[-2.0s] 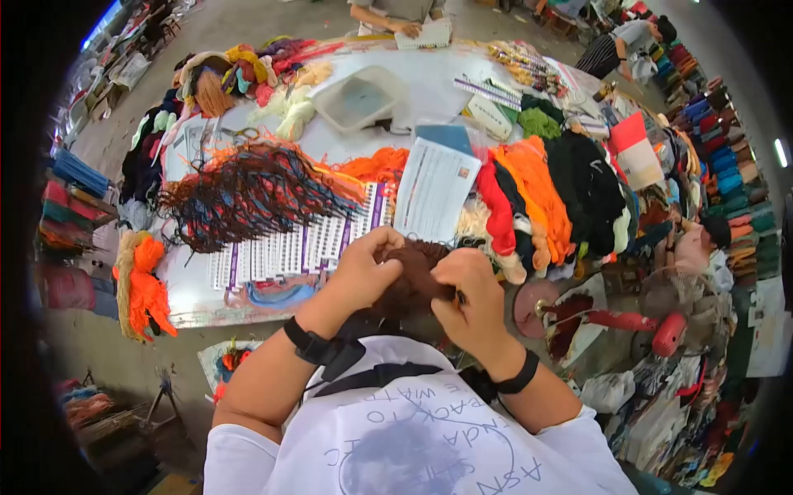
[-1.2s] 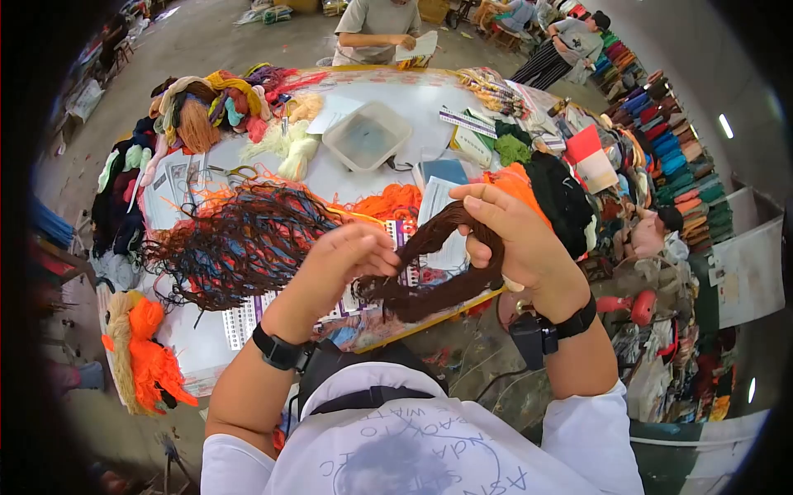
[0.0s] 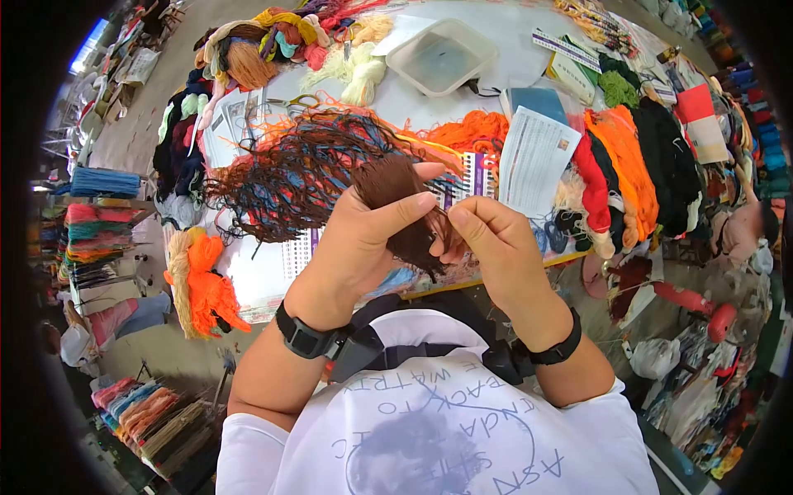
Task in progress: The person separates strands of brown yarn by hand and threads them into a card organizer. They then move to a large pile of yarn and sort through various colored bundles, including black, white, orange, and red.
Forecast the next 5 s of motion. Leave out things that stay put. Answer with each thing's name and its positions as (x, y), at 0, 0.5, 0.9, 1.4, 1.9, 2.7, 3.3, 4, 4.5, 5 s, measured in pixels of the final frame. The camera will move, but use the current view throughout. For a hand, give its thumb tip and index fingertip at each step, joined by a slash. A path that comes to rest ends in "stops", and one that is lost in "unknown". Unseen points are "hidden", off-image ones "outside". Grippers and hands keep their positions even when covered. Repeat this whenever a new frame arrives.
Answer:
brown yarn bundle: (399, 204) (403, 194) (407, 189) (410, 191) (381, 204) (380, 189) (380, 186) (397, 184) (330, 173) (269, 265)
separated brown yarn strands: (442, 220) (452, 209) (463, 208) (474, 207) (491, 196) (501, 189) (504, 197) (511, 199) (441, 184) hidden
left hand: (428, 197)/(439, 168) (453, 182)/(446, 145) (469, 188)/(456, 144) (477, 187)/(461, 144) (328, 155)/(326, 170) (460, 190)/(462, 191) (465, 193)/(464, 199) (471, 195)/(467, 197) (312, 112)/(313, 114) (237, 301)/(286, 242)
right hand: (454, 213)/(439, 232) (469, 218)/(464, 213) (476, 220)/(469, 213) (474, 216)/(475, 210) (603, 199)/(591, 199) (494, 185)/(490, 189) (476, 202)/(474, 195) (479, 195)/(480, 187) (480, 200)/(480, 190) (321, 252)/(283, 205)

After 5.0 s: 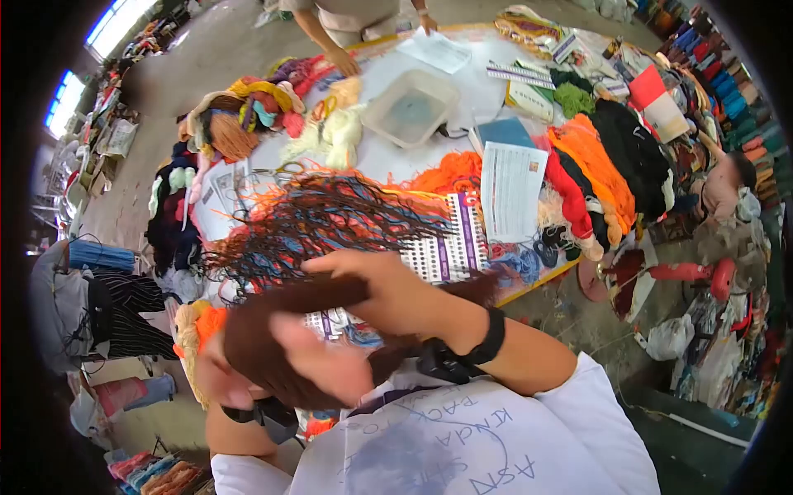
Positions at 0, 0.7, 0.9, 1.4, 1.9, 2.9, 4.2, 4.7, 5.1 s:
brown yarn bundle: (291, 324) (361, 364) (393, 380) (478, 308) (602, 172) stops
left hand: (275, 354)/(312, 298) (330, 430)/(373, 416) (364, 443)/(382, 429) (478, 322)/(493, 312) (550, 223)/(534, 185) (410, 344)/(406, 339) (241, 344)/(246, 341) (363, 332)/(361, 328) (495, 243)/(490, 240)
right hand: (347, 300)/(310, 262) (414, 391)/(390, 373) (454, 402)/(442, 379) (530, 373)/(542, 334) (676, 135)/(680, 128) (596, 260)/(592, 263) (472, 356)/(471, 354) (569, 317)/(565, 316) (607, 295)/(603, 293)

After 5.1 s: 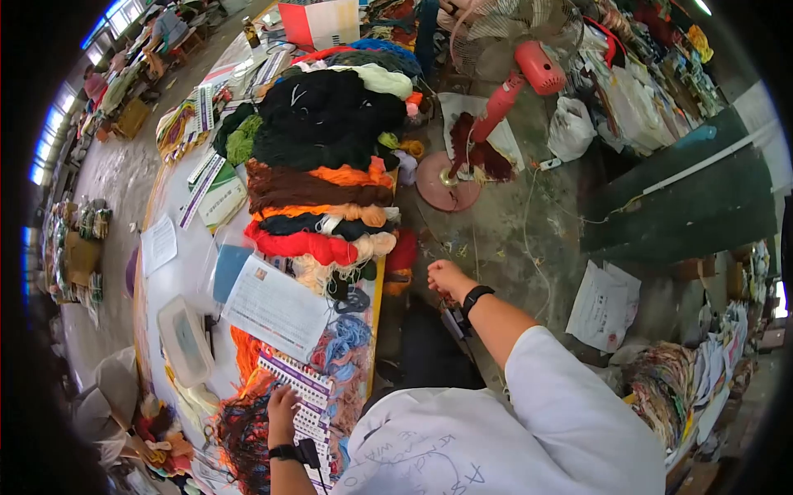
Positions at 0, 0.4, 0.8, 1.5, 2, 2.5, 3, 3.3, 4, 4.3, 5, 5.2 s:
large black yarn bundle: (325, 118) (325, 118) (325, 118) (325, 118) (325, 118) (325, 118) (325, 118) (332, 118) (314, 129) (314, 131) (316, 130) (322, 126)
left hand: (291, 393)/(291, 386) (353, 225)/(342, 229) (371, 202)/(354, 203) (365, 177)/(347, 193) (373, 203)/(355, 203) (337, 170)/(326, 169) (378, 128)/(369, 95) (360, 123)/(364, 106) (337, 112)/(334, 104) (339, 111)/(337, 106) (343, 111)/(341, 108) (346, 117)/(337, 105)
right hand: (429, 270)/(426, 270) (387, 196)/(385, 194) (392, 197)/(390, 190) (391, 200)/(388, 202) (398, 214)/(383, 212) (396, 165)/(402, 155) (402, 130)/(414, 116) (389, 124)/(390, 112) (405, 120)/(403, 115) (396, 166)/(398, 172) (385, 179)/(386, 184) (393, 154)/(402, 157)

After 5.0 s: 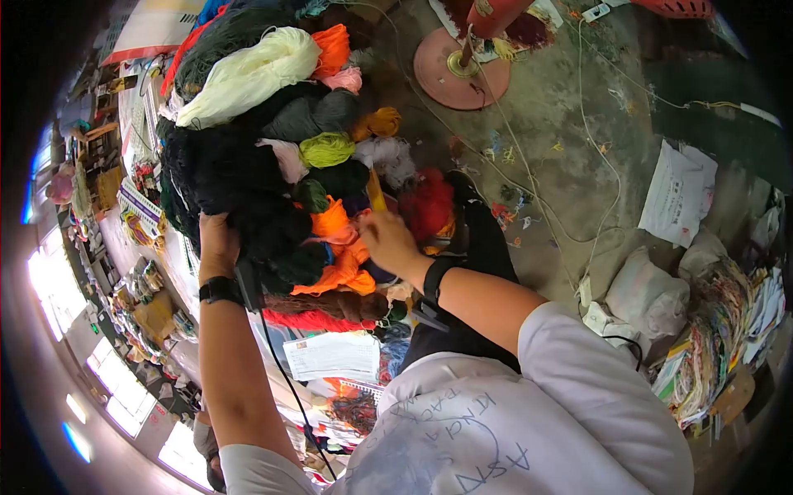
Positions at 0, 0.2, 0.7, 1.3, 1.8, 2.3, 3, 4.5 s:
large black yarn bundle: (235, 192) (239, 179) (245, 165) (240, 169) (239, 158) (225, 170) (199, 219) (199, 219)
large cream-white yarn skein: (252, 77) (252, 77) (252, 77) (252, 77) (252, 77) (252, 77) (244, 76) (204, 129)
red-orange yarn skein: (331, 49) (331, 49) (331, 49) (331, 49) (331, 49) (331, 49) (331, 49) (239, 99)
pale lavender yarn skein: (385, 158) (385, 158) (385, 158) (374, 155) (357, 170) (357, 172) (387, 162) (387, 162)
left hand: (232, 198)/(230, 180) (242, 199)/(222, 179) (310, 209)/(310, 200) (270, 226)/(268, 214) (349, 166)/(370, 143) (314, 163)/(325, 150) (305, 88)/(316, 66) (224, 148)/(225, 137)
right hand: (357, 236)/(363, 230) (347, 185)/(366, 164) (290, 247)/(275, 228) (385, 155)/(423, 123) (313, 192)/(310, 167) (353, 189)/(362, 168) (260, 133)/(267, 102) (228, 135)/(223, 126)

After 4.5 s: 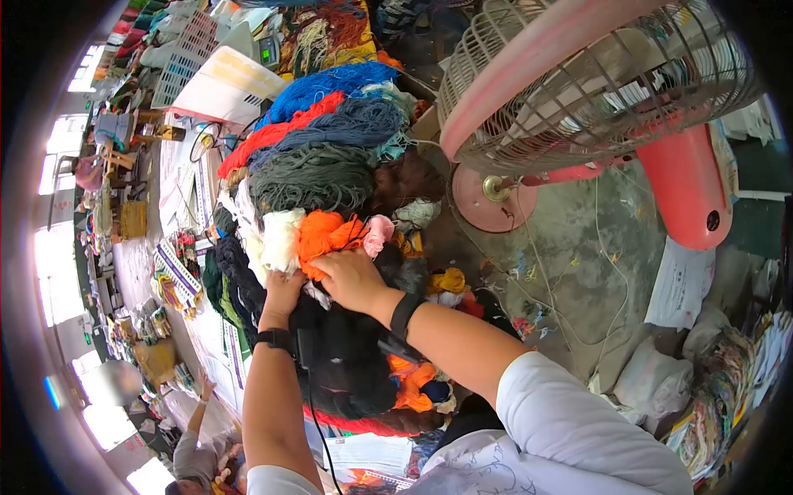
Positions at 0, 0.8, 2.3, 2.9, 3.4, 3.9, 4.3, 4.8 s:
large cream-white yarn skein: (275, 241) (262, 328) hidden hidden hidden hidden hidden hidden
red-orange yarn skein: (328, 238) (405, 195) stops
dark teal yarn skein: hidden hidden (396, 414) (383, 406) (388, 418) (369, 412) (360, 415) (364, 423)
navy blue yarn skein: hidden hidden (401, 403) (401, 403) (401, 403) (401, 403) (401, 403) (393, 419)
left hand: (299, 270)/(298, 257) (388, 457)/(390, 452) (433, 402)/(405, 392) (424, 405)/(415, 410) (418, 411)/(403, 412) (422, 404)/(412, 402) (422, 404)/(419, 400) (407, 422)/(396, 434)
right hand: (323, 277)/(315, 264) (357, 440)/(319, 440) (390, 401)/(390, 402) (374, 403)/(371, 404) (380, 408)/(377, 409) (400, 404)/(399, 400) (392, 404)/(389, 400) (381, 412)/(382, 414)

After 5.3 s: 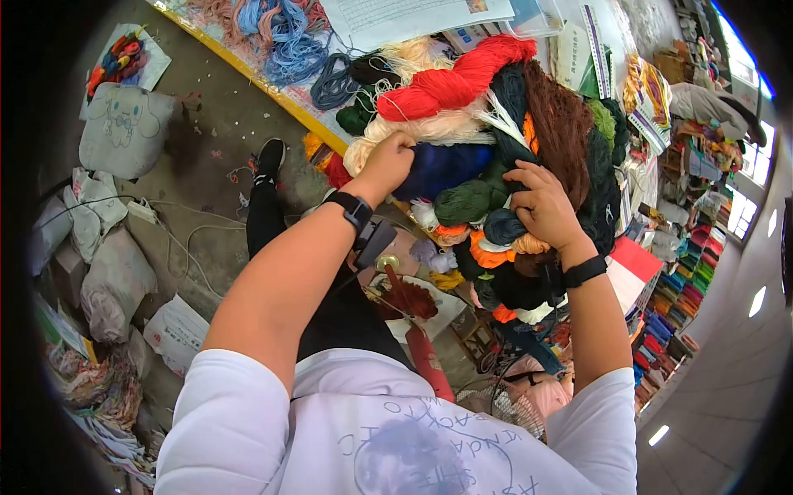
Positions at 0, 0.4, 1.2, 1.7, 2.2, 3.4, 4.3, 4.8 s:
light orange yarn skein: (529, 244) (526, 244) hidden hidden (585, 232) stops
dark teal yarn skein: (511, 155) (506, 161) (524, 167) (529, 160) (554, 174) stops
small white yarn skein: (424, 214) (424, 214) (424, 214) (424, 214) (424, 214) (423, 189) (428, 171) (428, 171)
dark green yarn skein: (471, 200) (483, 191) (515, 184) hidden hidden hidden hidden hidden
dark brown yarn skein: hidden hidden (476, 175) (503, 188) (515, 180) (512, 182) (512, 206) (511, 220)
bright orange yarn skein: (451, 230) (451, 230) (451, 230) (451, 230) (451, 230) (451, 230) (504, 178) (518, 175)
left hand: (408, 158)/(412, 147) (489, 247)/(488, 207) (461, 161)/(462, 159) (505, 217)/(510, 208) (472, 244)/(480, 242) (458, 214)/(470, 196) (497, 179)/(506, 166) (497, 181)/(499, 168)
right hand: (523, 208)/(519, 208) (518, 204)/(513, 204) (530, 211)/(523, 213) (538, 197)/(527, 189) (506, 222)/(499, 218) (521, 222)/(506, 216) (504, 198)/(513, 164) (528, 187)/(538, 169)

